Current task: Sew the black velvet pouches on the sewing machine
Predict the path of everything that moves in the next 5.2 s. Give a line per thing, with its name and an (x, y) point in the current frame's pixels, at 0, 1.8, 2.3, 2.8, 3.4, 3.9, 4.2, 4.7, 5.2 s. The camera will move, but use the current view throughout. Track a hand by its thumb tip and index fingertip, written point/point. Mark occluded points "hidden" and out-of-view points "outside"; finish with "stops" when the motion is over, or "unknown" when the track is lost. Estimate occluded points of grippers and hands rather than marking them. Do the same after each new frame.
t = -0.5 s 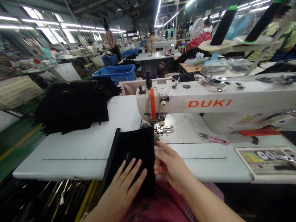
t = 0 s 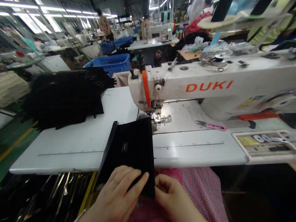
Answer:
black velvet zipper pouch: (128, 157) (130, 154) (131, 143) (131, 129) (131, 115) (131, 106) (131, 104) (130, 105) (124, 114)
left hand: (135, 188)/(148, 177) (147, 167)/(156, 151) (149, 157)/(155, 144) (147, 156)/(153, 154) (145, 137)/(151, 136) (146, 121)/(150, 123) (146, 117)/(150, 120) (146, 118)/(150, 116) (143, 125)/(149, 123)
right hand: (145, 187)/(153, 192) (158, 189)/(151, 193) unknown

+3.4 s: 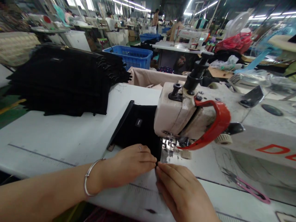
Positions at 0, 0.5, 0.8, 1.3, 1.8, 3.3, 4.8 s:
black velvet zipper pouch: (139, 129) (142, 117) (143, 113) (142, 116) (131, 125) (123, 176) (130, 148)
left hand: (149, 168)/(157, 168) (156, 144)/(159, 146) (155, 136)/(160, 140) (157, 140)/(162, 137) (150, 147)/(158, 146) (149, 160)/(161, 151) (154, 182)/(162, 172)
right hand: (162, 182)/(156, 169) (165, 164)/(160, 150) (167, 162)/(159, 151) (166, 159)/(159, 155) (165, 161)/(159, 155) (170, 172)/(159, 165) (164, 183)/(156, 174)

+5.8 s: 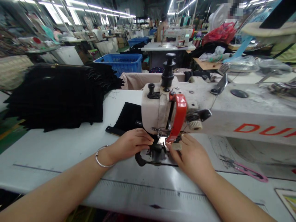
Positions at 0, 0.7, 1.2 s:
black velvet zipper pouch: (133, 123) (131, 131) (131, 129)
left hand: (150, 148)/(154, 145) (155, 150)/(158, 149) (157, 144)/(158, 146)
right hand: (171, 146)/(171, 146) (165, 153)/(163, 150) (166, 149)/(163, 149)

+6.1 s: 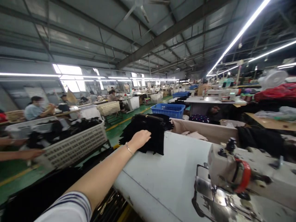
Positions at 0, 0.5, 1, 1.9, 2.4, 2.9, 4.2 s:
black velvet zipper pouch: (146, 128) (146, 126) (165, 192) outside outside outside (180, 196)
left hand: (151, 137)/(151, 133) (147, 122)/(146, 119) (175, 200)/(176, 179) outside/(198, 211) outside outside unknown

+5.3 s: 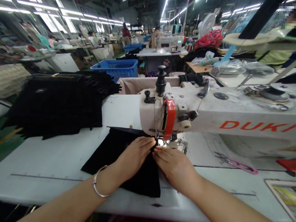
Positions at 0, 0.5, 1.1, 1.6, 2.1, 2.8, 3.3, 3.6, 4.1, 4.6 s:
black velvet zipper pouch: (127, 159) (128, 158) (129, 158) (129, 161) (130, 161) (130, 160) (130, 160) (130, 160) (129, 159) (129, 148)
left hand: (150, 151)/(158, 145) (151, 149)/(157, 144) (140, 189)/(157, 172) (135, 175)/(146, 162) (135, 176)/(145, 166) (146, 191)/(159, 182) (151, 200)/(161, 194) (154, 200)/(163, 197) (152, 200)/(162, 200) (152, 184)/(158, 185)
right hand: (160, 161)/(151, 156) (162, 159)/(153, 155) (183, 160)/(171, 154) (165, 205)/(166, 199) (165, 198)/(159, 200) (167, 201)/(161, 202) (166, 207)/(161, 212) (166, 208)/(160, 210) (170, 214)/(159, 203) (165, 197)/(156, 187)

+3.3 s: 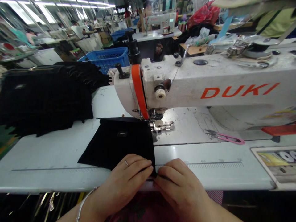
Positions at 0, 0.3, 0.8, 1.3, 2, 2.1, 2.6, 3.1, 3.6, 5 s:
black velvet zipper pouch: (122, 145) (122, 145) (121, 144) (121, 135) (121, 116) (123, 114) (122, 109) (106, 140) (109, 164) (126, 172)
left hand: (144, 177)/(154, 171) (147, 176)/(155, 173) (145, 176)/(154, 175) (144, 163)/(150, 164) (145, 135)/(149, 135) (145, 132)/(150, 132) (145, 123)/(149, 123) (140, 136)/(149, 133) (140, 139)/(150, 131) (103, 161)/(90, 141)
right hand: (158, 180)/(154, 185) (157, 181)/(153, 183) (161, 185)/(150, 177) (157, 173)/(148, 165) (155, 146)/(148, 140) (155, 144)/(149, 138) (155, 139)/(149, 135) (156, 139)/(149, 136) (156, 140)/(149, 138) (150, 160)/(155, 138)

